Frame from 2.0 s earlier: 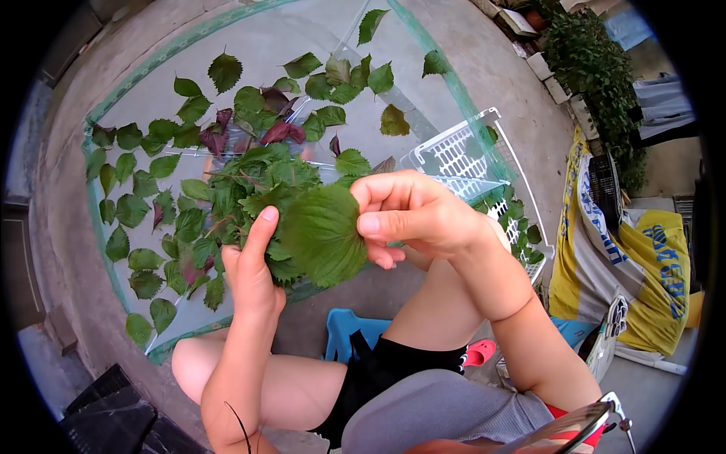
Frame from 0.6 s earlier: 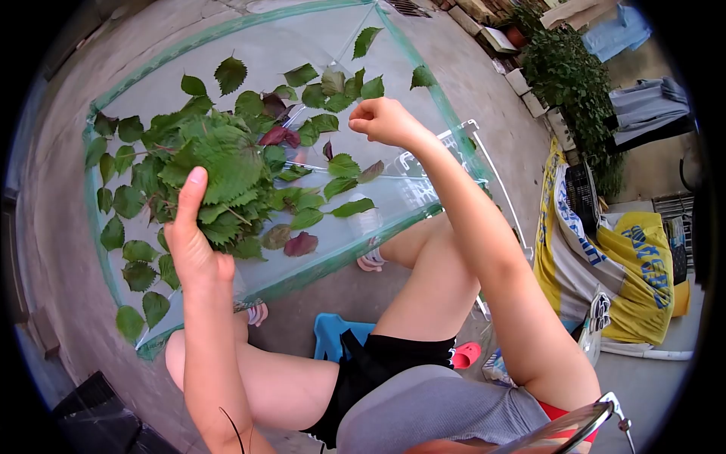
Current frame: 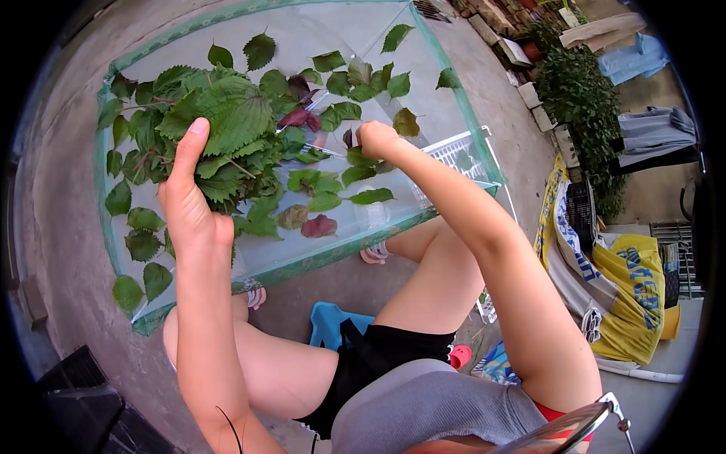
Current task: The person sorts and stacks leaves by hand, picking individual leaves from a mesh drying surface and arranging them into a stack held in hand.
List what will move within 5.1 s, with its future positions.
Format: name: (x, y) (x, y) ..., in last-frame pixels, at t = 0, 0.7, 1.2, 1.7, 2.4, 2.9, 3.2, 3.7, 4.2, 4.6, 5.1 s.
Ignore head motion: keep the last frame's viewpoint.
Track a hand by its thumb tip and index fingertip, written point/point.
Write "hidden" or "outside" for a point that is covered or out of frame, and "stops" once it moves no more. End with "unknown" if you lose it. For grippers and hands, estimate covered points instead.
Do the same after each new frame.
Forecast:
stack of green leaves: (216, 134) (233, 142) (248, 147) (235, 149) (311, 140) (313, 135) (329, 127) (360, 110) (363, 111) (366, 113) (366, 117)
large round green leaf: (235, 115) (251, 124) (257, 130) (255, 132) (331, 138) (352, 124) (357, 132) hidden hidden hidden hidden
serrated green leaf: (358, 157) (330, 192) (370, 137) (382, 136) (402, 135) (402, 135) (402, 135) hidden hidden hidden hidden
green leaf with brownish underside: (293, 216) (293, 216) (293, 216) (293, 216) (293, 216) (293, 216) (293, 216) (293, 216) (292, 207) (291, 200) (302, 213)
left hand: (200, 120)/(204, 113) (221, 125)/(220, 118) (231, 128)/(229, 125) (220, 133)/(223, 123) (304, 126)/(287, 112) (231, 128)/(249, 118) (253, 138)/(267, 131) (280, 182)/(274, 184) (291, 212)/(287, 200) (280, 189)/(282, 184) (310, 192)/(305, 194)
right hand: (365, 150)/(363, 139) (344, 194)/(347, 180) (383, 137)/(377, 123) (337, 134)/(332, 108) (326, 113)/(294, 118) (353, 107)/(318, 110) (354, 113)/(319, 113) (396, 88)/(363, 85) (395, 77)/(366, 74) (402, 80)/(370, 74) (403, 80)/(374, 74)

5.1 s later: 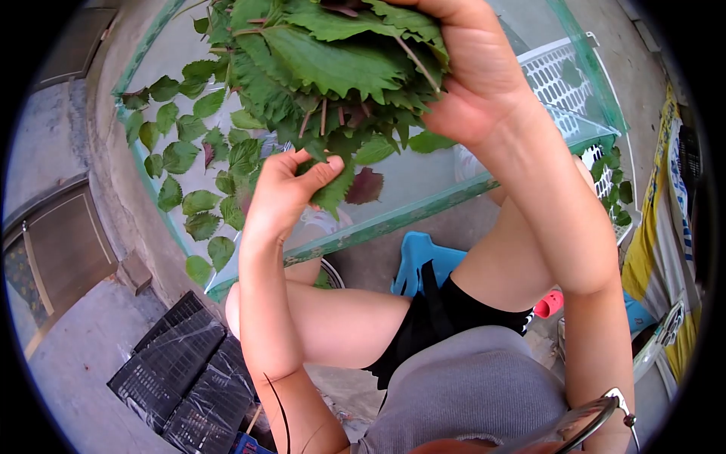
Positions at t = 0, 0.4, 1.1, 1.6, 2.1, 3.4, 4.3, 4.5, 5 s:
stack of green leaves: (329, 66) (325, 61) (329, 60) (332, 59) (330, 60) (312, 55) (276, 145) (266, 144) (286, 138)
green leaf with brownish underside: (329, 185) (361, 196) (345, 199) (342, 201) (351, 200) (263, 215) (248, 145) (243, 146) (260, 110)
left hand: (335, 157)/(334, 156) (360, 190)/(349, 178) (352, 196)/(344, 170) (350, 193)/(345, 187) (358, 198)/(354, 179) (259, 211)/(267, 245) (269, 197)/(280, 193) (289, 195)/(286, 180) (152, 230)/(135, 225)

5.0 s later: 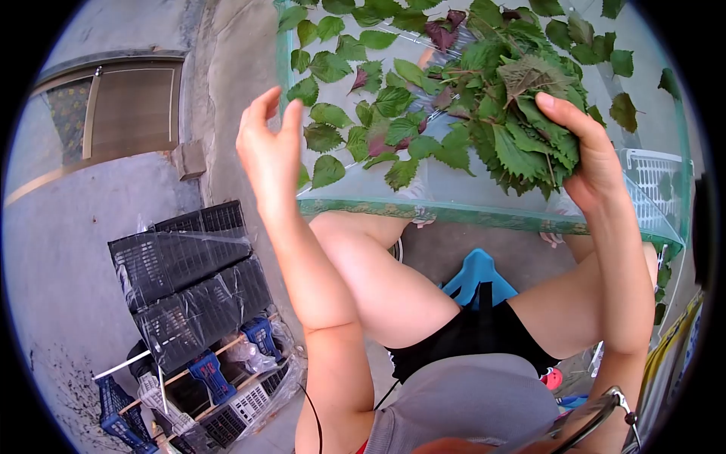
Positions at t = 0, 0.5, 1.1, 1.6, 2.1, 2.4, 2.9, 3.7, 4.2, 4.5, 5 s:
stack of green leaves: (520, 108) (523, 109) (516, 106) (557, 100) (569, 105) (569, 102) (567, 105) (587, 109) (636, 88) (661, 94) (656, 104)
green leaf with brownish underside: (531, 77) (540, 76) (534, 69) (581, 52) hidden hidden hidden hidden hidden hidden hidden
serrated green leaf: (358, 142) (358, 142) (360, 136) (346, 137) (453, 154) (490, 189) (496, 160) stops
dark green leaf: (394, 101) (394, 101) (394, 101) (394, 101) (394, 101) (394, 101) (394, 101) (406, 99) (545, 120) (581, 113) (581, 118)
left hand: (295, 105)/(275, 92) (303, 159)/(289, 151) (356, 142)/(345, 132) (332, 144)/(323, 146) (442, 152)/(439, 136) (484, 175)/(485, 157) (453, 137)/(447, 131) (395, 107)/(386, 96) (522, 106)/(518, 104) (560, 103)/(553, 99) (480, 65)/(471, 61)
right hand: (546, 95)/(519, 95) (549, 92)/(527, 94) (544, 84)/(521, 86) (593, 71)/(573, 65) (607, 65)/(574, 49) (607, 63)/(577, 46) (615, 62)/(577, 44) (632, 63)/(595, 38) unknown

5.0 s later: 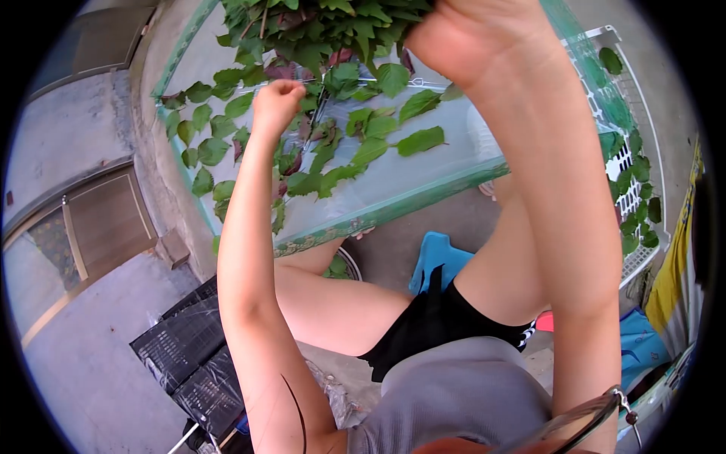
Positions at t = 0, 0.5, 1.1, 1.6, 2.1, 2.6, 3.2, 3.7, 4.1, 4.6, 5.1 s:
stack of green leaves: (323, 25) (298, 42) (294, 48) (289, 51) (292, 52) (290, 61) (296, 58) (298, 61) (294, 57) (303, 26) (312, 27)
small round green leaf: hidden (283, 154) (270, 145) (292, 149) stops
small green and purple leaf: hidden hidden hidden hidden hidden (286, 168) (282, 164) (267, 155) (266, 149) (344, 128) (384, 121)
left hand: (303, 89)/(300, 87) (286, 163)/(280, 154) (285, 150)/(272, 144) (290, 144)/(283, 140) (279, 155)/(273, 153) (280, 179)/(275, 167) (277, 162)/(274, 160) (264, 167)/(260, 161) (261, 161)/(259, 157) (339, 138)/(335, 116) (441, 99)/(434, 94)

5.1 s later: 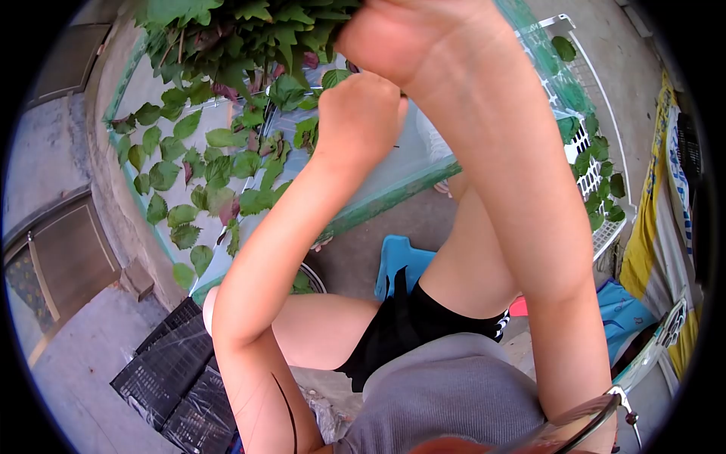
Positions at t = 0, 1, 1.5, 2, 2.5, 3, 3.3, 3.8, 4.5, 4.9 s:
stack of green leaves: (244, 34) (250, 54) (245, 62) (247, 64) (237, 68) (235, 69) (231, 55) (208, 62) (203, 144) (192, 141)
green leaf with brownish underside: hidden hidden hidden hidden hidden hidden hidden (181, 21) (175, 126) (158, 134)
small green and purple leaf: (326, 129) (407, 112) stops
olive green leaf: hidden hidden (269, 146) (272, 144) (256, 140) (239, 146) (222, 153) (183, 187) (190, 160) (197, 155)
left hand: (388, 101)/(381, 96) (331, 128)/(337, 114) (270, 179)/(260, 170) (275, 158)/(263, 155) (247, 146)/(246, 145) (236, 147)/(234, 136) (210, 174)/(205, 174) (183, 196)/(159, 207) (190, 183)/(176, 181) (200, 179)/(193, 165)

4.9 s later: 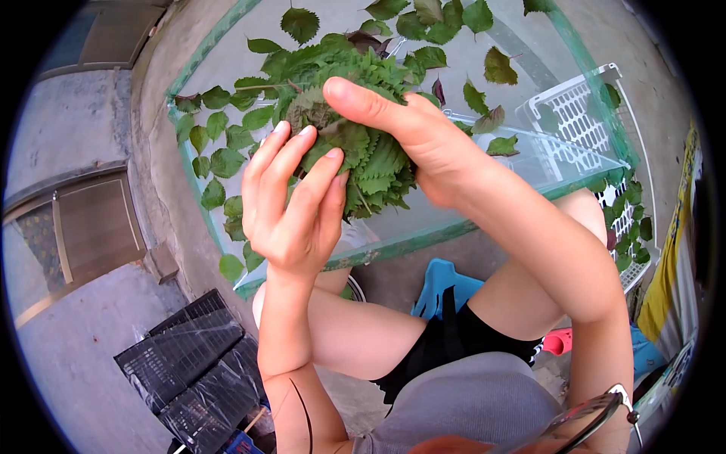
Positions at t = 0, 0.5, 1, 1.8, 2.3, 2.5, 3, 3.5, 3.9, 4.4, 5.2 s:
stack of green leaves: (349, 127) (355, 106) (384, 78) (387, 79) (363, 98) (350, 140) (342, 133) (340, 135) (353, 108) (397, 67) (426, 44)
green leaf with brownish underside: (309, 108) (319, 67) hidden hidden (334, 62) (318, 113) (298, 107) (309, 107) (315, 87) hidden hidden
olive green leaf: (344, 143) (325, 111) (349, 38) (349, 34) (325, 112) hidden hidden hidden hidden hidden hidden
green leaf with purple underside: hidden hidden (329, 163) (315, 137) (240, 137) (282, 138) (321, 126) (320, 122) (319, 118) hidden hidden
left hand: (328, 168)/(332, 152) (285, 177)/(283, 133) (320, 162)/(319, 152) (322, 143)/(317, 145) (233, 145)/(222, 135) (294, 156)/(296, 147) (317, 166)/(325, 150) (317, 164)/(326, 145) (314, 161)/(306, 143) (309, 167)/(304, 157) (325, 154)/(318, 154)
right hand: (333, 94)/(322, 119) (348, 92)/(332, 88) (382, 20)/(358, 25) (392, 23)/(366, 32) (350, 94)/(339, 90) (330, 138)/(322, 126) (327, 98)/(318, 108) (314, 138)/(306, 123) (338, 102)/(333, 97) (414, 2)/(388, 3) outside

